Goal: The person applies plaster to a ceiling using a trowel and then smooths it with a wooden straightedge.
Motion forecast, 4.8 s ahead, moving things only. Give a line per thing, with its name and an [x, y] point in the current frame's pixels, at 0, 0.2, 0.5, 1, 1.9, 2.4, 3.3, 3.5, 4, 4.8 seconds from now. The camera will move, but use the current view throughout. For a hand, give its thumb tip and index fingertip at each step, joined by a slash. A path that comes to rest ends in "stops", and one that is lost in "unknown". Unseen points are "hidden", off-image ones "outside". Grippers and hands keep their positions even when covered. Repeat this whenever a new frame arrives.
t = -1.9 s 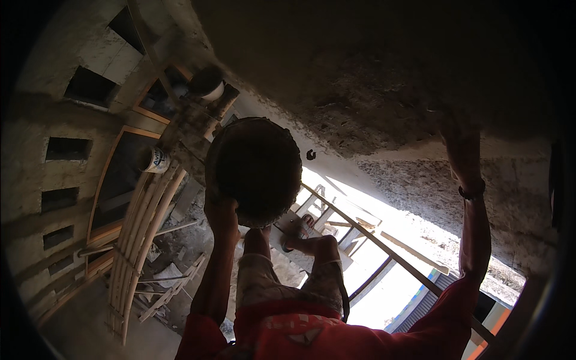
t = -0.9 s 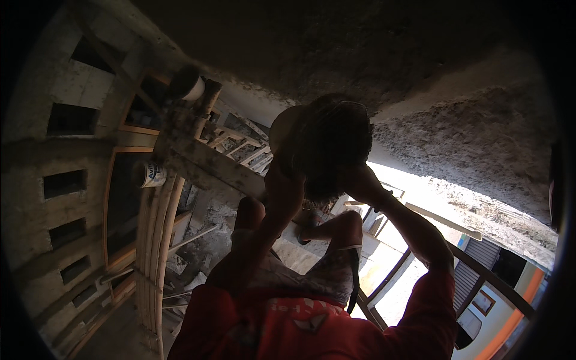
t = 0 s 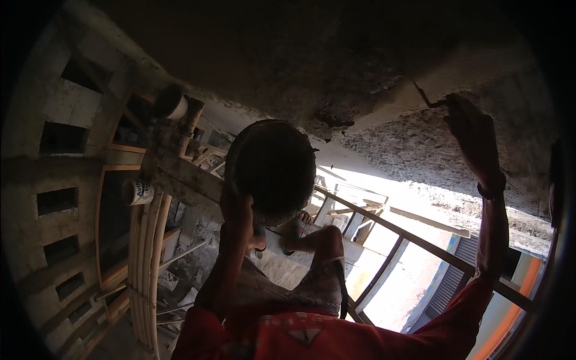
round plaster bucket: [270, 171] [283, 177] [303, 176] [319, 163] [243, 186] [300, 189] [313, 186] [327, 185] [435, 174] [543, 129]
metal trowel with wooden handle: [429, 103] [432, 123] [360, 167] [374, 142] [404, 79] [390, 179] hidden hidden hidden [505, 164]
left hand: [248, 198]/[237, 176] [259, 206]/[246, 181] [280, 211]/[268, 175] [279, 218]/[261, 173] [222, 228]/[204, 208] [265, 242]/[243, 196] [254, 262]/[219, 195] [257, 265]/[231, 188] [300, 324]/[224, 161] outside/[190, 1]
right hand: [448, 116]/[445, 101] [461, 148]/[458, 122] [373, 178]/[374, 169] [337, 206]/[334, 194] [429, 92]/[424, 81] [416, 193]/[408, 179] [390, 221]/[389, 211] [381, 260]/[381, 246] [455, 186]/[450, 164] [523, 220]/[518, 189]

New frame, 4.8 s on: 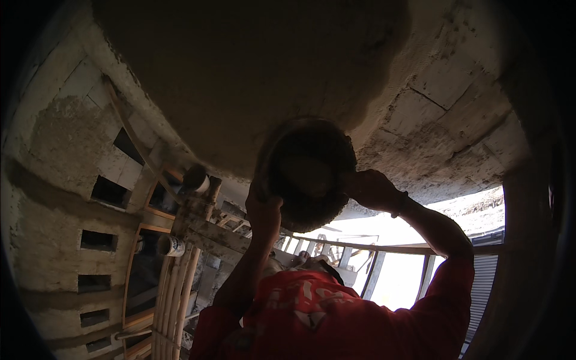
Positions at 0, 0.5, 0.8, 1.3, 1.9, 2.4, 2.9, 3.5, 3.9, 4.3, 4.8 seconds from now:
round plaster bucket: [306, 174] [293, 180] [305, 187] [294, 178] [296, 184] [297, 174] [308, 166] [281, 155] [257, 166] [272, 174] [280, 166]
metal trowel with wooden handle: [326, 180] [391, 177] [472, 27] [335, 199] hidden hidden hidden [324, 146] [375, 86] [378, 77] [334, 131]
left hand: [278, 202]/[267, 176] [269, 206]/[259, 186] [283, 210]/[275, 191] [275, 206]/[259, 181] [268, 210]/[255, 181] [281, 204]/[268, 176] [284, 192]/[267, 167] [258, 188]/[239, 163] [239, 201]/[220, 180] [254, 203]/[238, 181] [271, 210]/[251, 187]
right hand: [346, 191]/[346, 184] [430, 168]/[417, 140] [471, 51]/[464, 39] [343, 200]/[343, 202] [324, 186]/[320, 176] [338, 173]/[337, 165] [328, 196]/[328, 195] [364, 163]/[357, 135] [421, 88]/[403, 59] [404, 96]/[393, 79] [299, 193]/[297, 196]

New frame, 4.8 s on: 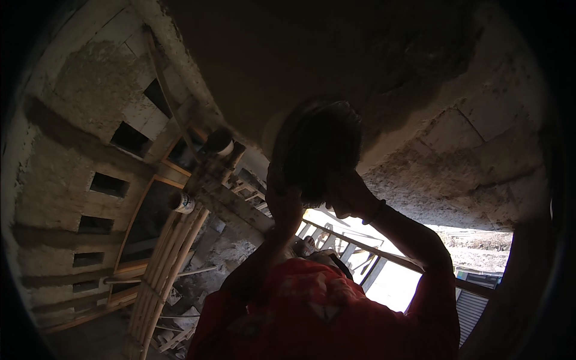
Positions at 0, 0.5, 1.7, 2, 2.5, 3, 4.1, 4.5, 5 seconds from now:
round plaster bucket: [314, 148] [299, 145] [316, 155] [317, 155] [321, 133] [334, 129] [312, 150] [328, 150] [312, 137]
metal trowel with wooden handle: [378, 129] [329, 163] [342, 152] [345, 168] [354, 133] [337, 146] hidden [364, 192] [346, 157]
left hand: [295, 190]/[280, 163] [266, 170]/[258, 143] [294, 179]/[288, 159] [296, 174]/[289, 149] [298, 160]/[284, 128] [300, 159]/[288, 128] [285, 182]/[272, 153] [304, 186]/[288, 149] [276, 161]/[270, 135]
right hand: [327, 180]/[323, 182] [342, 166]/[326, 151] [348, 176]/[348, 172] [354, 191]/[349, 173] [361, 137]/[359, 132] [357, 161]/[356, 153] unknown

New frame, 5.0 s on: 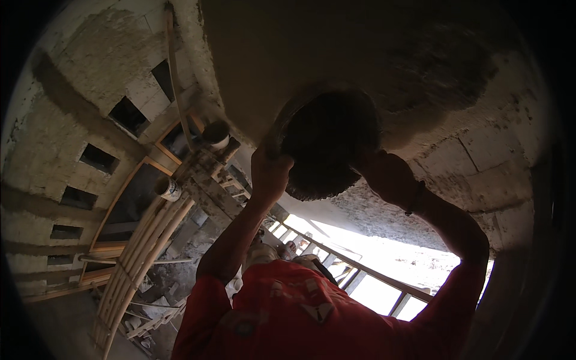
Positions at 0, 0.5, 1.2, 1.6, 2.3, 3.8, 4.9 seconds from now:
round plaster bucket: [326, 140] [330, 139] [317, 127] [311, 124] [319, 126] [277, 132] [303, 163]
metal trowel with wooden handle: [353, 166] [362, 146] [334, 154] [360, 141] [340, 135] [362, 125] [366, 177]
left hand: [287, 158]/[284, 132] [296, 159]/[290, 129] [297, 158]/[285, 130] [299, 154]/[280, 132] [282, 153]/[274, 121] [255, 157]/[239, 142] [282, 183]/[270, 167]
right hand: [366, 168]/[352, 153] [368, 155]/[363, 138] [358, 169]/[347, 144] [372, 176]/[366, 148] [357, 150]/[338, 131] [399, 165]/[398, 127] [388, 192]/[386, 178]

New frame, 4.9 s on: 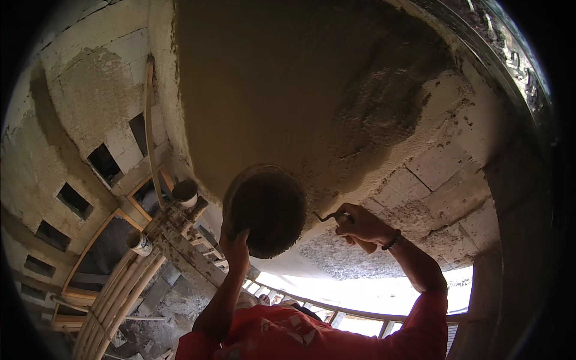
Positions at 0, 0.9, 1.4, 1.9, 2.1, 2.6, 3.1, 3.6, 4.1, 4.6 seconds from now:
round plaster bucket: [265, 211] [257, 173] [264, 177] [263, 169] [258, 165] [257, 160] [253, 161] [216, 191] [211, 213] [229, 224]
metal trowel with wooden handle: [320, 216] [270, 182] [284, 178] [292, 173] [282, 190] [292, 176] [276, 197] [318, 145] [429, 81] [323, 211]
left hand: [246, 229]/[235, 216] [233, 197]/[223, 180] [236, 191]/[226, 169] [241, 188]/[231, 165] [237, 188]/[228, 165] [234, 190]/[228, 165] [233, 176]/[226, 164] [196, 209]/[183, 198] [194, 233]/[182, 222] [211, 243]/[202, 234]
right hand: [342, 225]/[339, 214] [270, 207]/[262, 185] [294, 185]/[275, 172] [295, 186]/[294, 181] [288, 202]/[286, 195] [298, 184]/[286, 168] [277, 214]/[272, 195] [347, 169]/[345, 139] [434, 103]/[427, 89] [342, 217]/[341, 203]

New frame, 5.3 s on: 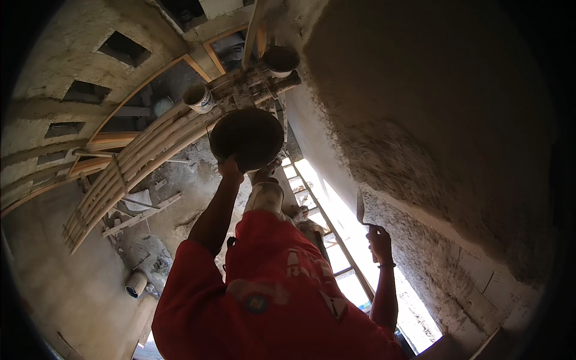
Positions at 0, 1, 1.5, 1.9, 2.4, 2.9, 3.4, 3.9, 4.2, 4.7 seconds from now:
round plaster bucket: [247, 140] [228, 123] [223, 109] [234, 99] [242, 101] stops
metal trowel with wooden handle: [363, 218] [345, 235] [337, 194] [292, 105] [286, 67] [286, 67] [286, 67] [286, 67] [286, 67] hidden
long wooden straightedge: [252, 29] [252, 29] [252, 29] [252, 29] [252, 29] [252, 29] outside outside [252, 15] [288, 52]
left hand: [240, 153]/[232, 149] [214, 138]/[208, 133] [216, 123]/[211, 123] [221, 109]/[220, 110] [230, 110]/[229, 108] [229, 86]/[215, 81] [273, 1]/outside [264, 5]/outside [268, 12]/[266, 6] [304, 52]/[306, 48]
right hand: [369, 235]/[370, 233] [348, 246]/[345, 250] [338, 207]/[340, 206] [294, 108]/[292, 112] [294, 66]/[294, 68] [318, 132]/[321, 130] [328, 173]/[333, 173] [324, 166]/[328, 167] [316, 162]/[319, 163] [317, 170]/[318, 168]

